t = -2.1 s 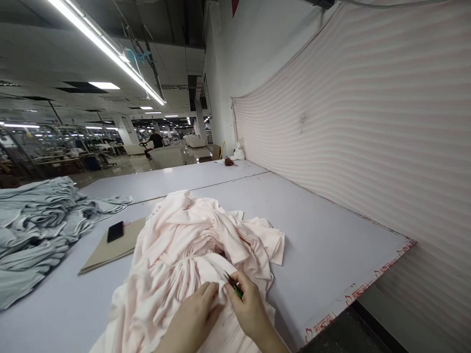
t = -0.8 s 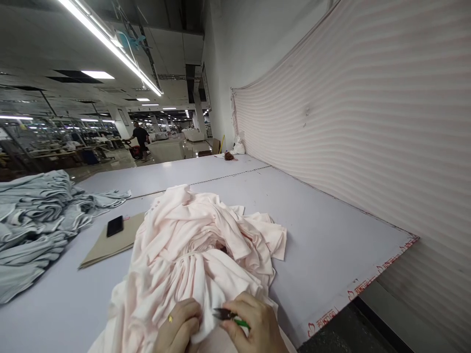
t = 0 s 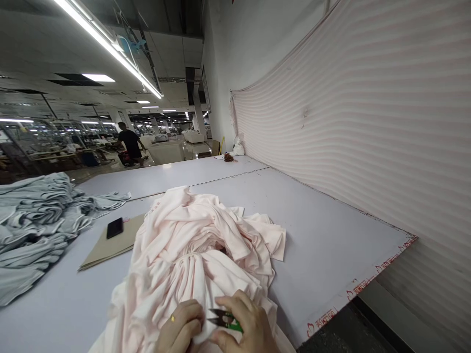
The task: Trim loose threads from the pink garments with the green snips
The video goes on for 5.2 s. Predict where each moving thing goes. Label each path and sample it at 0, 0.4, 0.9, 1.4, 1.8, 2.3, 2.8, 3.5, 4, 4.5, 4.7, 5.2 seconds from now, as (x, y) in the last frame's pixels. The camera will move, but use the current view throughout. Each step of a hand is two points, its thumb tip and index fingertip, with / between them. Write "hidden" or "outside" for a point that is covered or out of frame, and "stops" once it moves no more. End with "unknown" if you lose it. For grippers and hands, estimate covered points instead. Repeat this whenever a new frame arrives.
green thread snips: (226, 320) (248, 304) (225, 305) (226, 300) (251, 282) (258, 288) (231, 293) (227, 299) (224, 313) (228, 300) (217, 303) (216, 303)
left hand: (196, 327)/(199, 337) (190, 328)/(197, 338) (192, 304)/(196, 289) (196, 300)/(199, 292) (193, 296)/(192, 294) unknown
right hand: (216, 332)/(213, 309) (229, 306)/(232, 309) (221, 311)/(217, 300) (217, 304)/(213, 302) (246, 282)/(243, 287) (252, 288)/(250, 291) (231, 294)/(227, 295) (229, 303)/(222, 301) (219, 315)/(211, 308) (226, 303)/(220, 297) (218, 311)/(212, 299) (217, 306)/(211, 297)

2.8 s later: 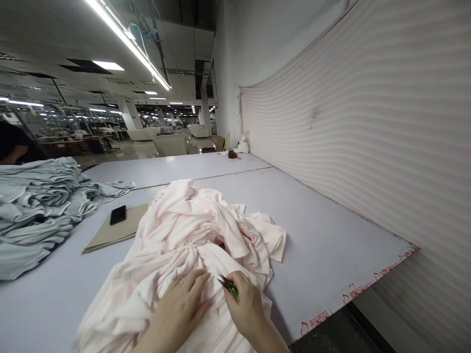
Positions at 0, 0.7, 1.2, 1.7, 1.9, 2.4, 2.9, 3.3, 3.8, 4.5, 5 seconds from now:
green thread snips: (229, 286) (224, 292) (220, 305) (225, 293) (215, 294) (214, 294) (244, 280) (242, 286) (241, 305) (236, 333) (236, 324)
bunch of pale pink garments: (184, 279) (182, 276) (183, 273) (184, 273) (183, 274) (183, 274) (185, 273) (189, 271) (189, 272) (186, 277) (187, 276)
left hand: (202, 297)/(210, 281) (183, 305)/(193, 306) (182, 312)/(193, 317) (192, 282)/(192, 273) (194, 278)/(194, 272) (196, 278)/(197, 277) (211, 290)/(207, 298) (195, 265)/(194, 267) (220, 309)/(215, 315) (206, 323)/(206, 339) (205, 321)/(204, 340)
right hand: (228, 288)/(224, 288) (226, 296)/(220, 293) (216, 306)/(209, 299) (223, 296)/(218, 290) (215, 302)/(210, 290) (215, 298)/(209, 288) (241, 279)/(237, 280) (242, 290)/(238, 288) (237, 312)/(237, 302) (231, 340)/(229, 320) (233, 330)/(228, 321)

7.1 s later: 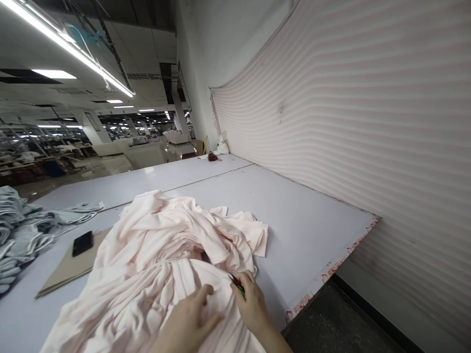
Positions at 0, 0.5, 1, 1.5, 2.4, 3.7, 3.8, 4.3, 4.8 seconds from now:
green thread snips: (238, 285) (232, 299) (224, 319) (219, 315) (246, 285) (240, 321) (242, 320) (235, 316) (232, 315)
left hand: (211, 304)/(210, 297) (191, 322)/(201, 324) (184, 331)/(191, 349) (184, 303)/(188, 293) (214, 308)/(219, 312) (207, 325)/(215, 335) (206, 326)/(215, 335) (209, 302)/(207, 296) (211, 301)/(207, 296)
right hand: (235, 286)/(231, 287) (231, 305)/(224, 301) (218, 326)/(210, 322) (213, 321)/(210, 308) (239, 284)/(238, 288) (234, 323)/(225, 319) (235, 322)/(226, 318) (232, 324)/(226, 308) (230, 322)/(224, 308)

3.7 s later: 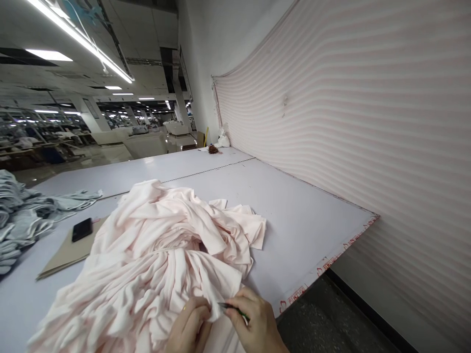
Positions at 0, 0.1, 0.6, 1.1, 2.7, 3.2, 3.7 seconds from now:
green thread snips: (235, 310) (237, 309) (230, 305) (227, 304) (244, 304) (242, 316) (236, 305)
left hand: (202, 313)/(210, 322) (202, 313)/(210, 322) (205, 290)/(204, 285) (207, 290)/(204, 285) (223, 305)/(230, 304) unknown
right hand: (229, 312)/(221, 307) (230, 311)/(221, 306) (227, 312)/(222, 297) (226, 310)/(220, 297) (244, 306)/(238, 299) (236, 323)/(229, 314) (237, 312)/(230, 306)

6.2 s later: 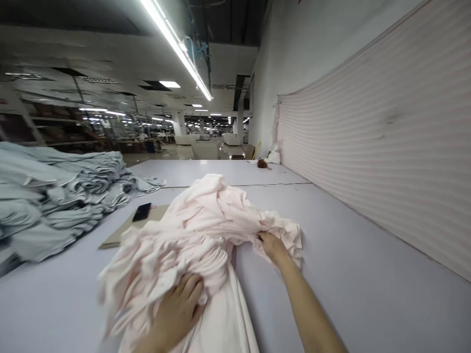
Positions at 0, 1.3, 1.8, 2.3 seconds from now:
green thread snips: (261, 237) hidden hidden outside
bunch of pale pink garments: (193, 270) hidden hidden (163, 310)

